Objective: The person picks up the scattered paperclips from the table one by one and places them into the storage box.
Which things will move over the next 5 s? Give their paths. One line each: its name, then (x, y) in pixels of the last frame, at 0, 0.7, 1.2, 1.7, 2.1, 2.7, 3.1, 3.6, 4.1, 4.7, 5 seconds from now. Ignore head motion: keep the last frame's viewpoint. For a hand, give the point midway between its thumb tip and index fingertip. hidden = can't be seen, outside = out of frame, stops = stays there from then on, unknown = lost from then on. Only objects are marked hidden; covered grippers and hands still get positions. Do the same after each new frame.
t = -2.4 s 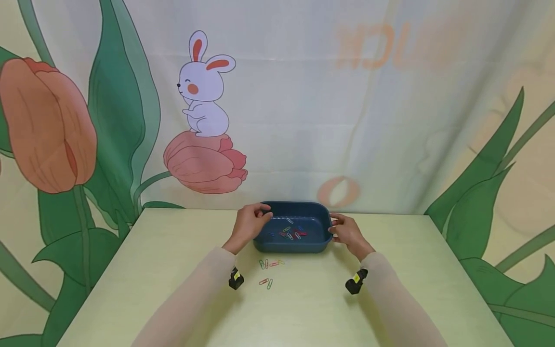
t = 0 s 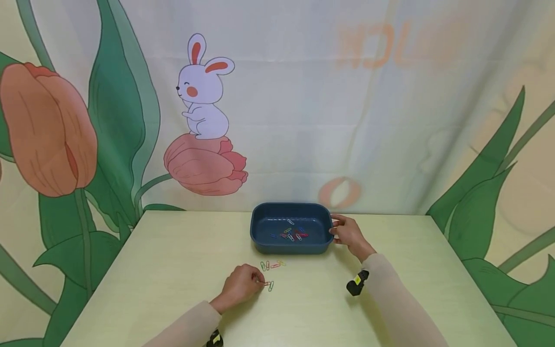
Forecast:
red paperclip: (265, 283) (265, 268) (267, 241) (269, 222) (273, 213) (275, 206) hidden hidden hidden hidden (264, 231)
left hand: (259, 272) (258, 259) (259, 235) (261, 218) (265, 209) (268, 203) (265, 203) (267, 203) (264, 211) (263, 228) (263, 236)

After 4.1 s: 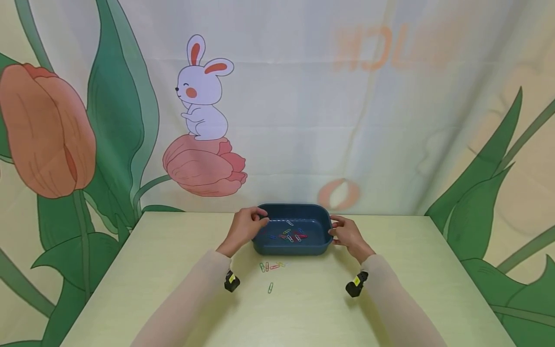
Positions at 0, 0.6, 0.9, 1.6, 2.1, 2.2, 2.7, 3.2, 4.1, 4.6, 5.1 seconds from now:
green paperclip: (271, 287) (271, 287) (271, 287) (271, 287) (271, 287) (271, 287) (272, 287) (274, 289) (274, 284) (271, 266) (274, 244)
left hand: (263, 212) (263, 229) (262, 237) (263, 258) (265, 268) (265, 270) (265, 276) (263, 276) (262, 271) (262, 255) (264, 237)

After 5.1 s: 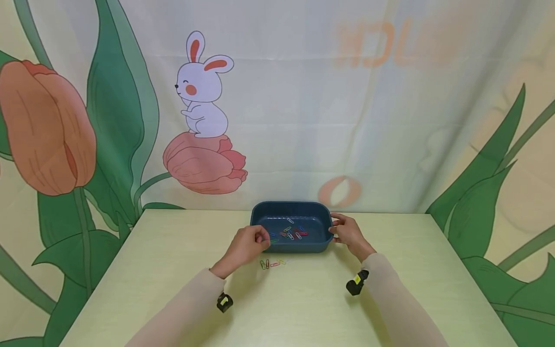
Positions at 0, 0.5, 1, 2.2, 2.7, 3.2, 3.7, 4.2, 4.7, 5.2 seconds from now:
green paperclip: (274, 242) (275, 225) (276, 215) hidden hidden hidden (268, 228) stops
left hand: (264, 235) (265, 220) (267, 212) (269, 207) (266, 213) (265, 226) (261, 243) (257, 253) stops

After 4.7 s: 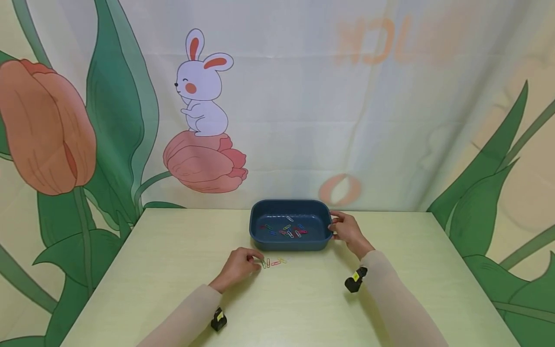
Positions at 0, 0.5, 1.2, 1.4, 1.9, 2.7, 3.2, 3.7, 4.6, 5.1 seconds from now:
green paperclip: (263, 263) (263, 266) (264, 267) (264, 266) (264, 258) (273, 221) (277, 211) (277, 208) hidden hidden
left hand: (257, 253) (257, 255) (257, 256) (257, 257) (260, 246) (265, 216) (268, 207) (269, 203) (269, 199) (269, 205)

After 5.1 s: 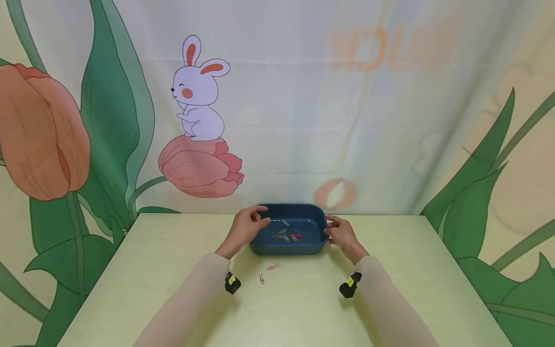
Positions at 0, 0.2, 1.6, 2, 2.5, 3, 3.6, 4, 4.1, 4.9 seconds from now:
red paperclip: (262, 280) (262, 280) (262, 280) (262, 280) (262, 280) (264, 280) (264, 280) (264, 277) (265, 269) (270, 238)
left hand: (265, 209) (265, 214) (260, 254) (258, 261) (258, 263) (258, 267) (256, 268) (257, 265) (259, 260) (262, 233)

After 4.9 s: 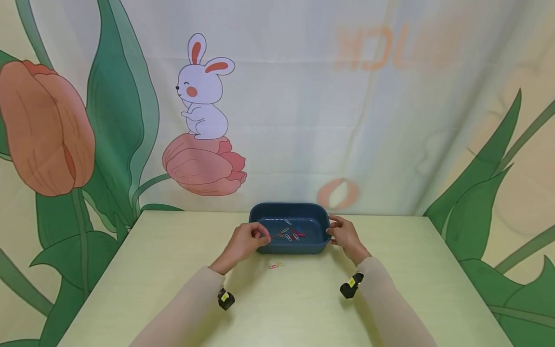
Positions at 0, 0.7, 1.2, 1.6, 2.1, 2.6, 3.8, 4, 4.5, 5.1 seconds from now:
red paperclip: (272, 237) (279, 217) (278, 212) (277, 210) (278, 230) stops
left hand: (264, 232) (269, 212) (269, 209) (269, 206) (269, 204) (269, 205) (269, 242) (268, 247) (268, 255) (269, 259)

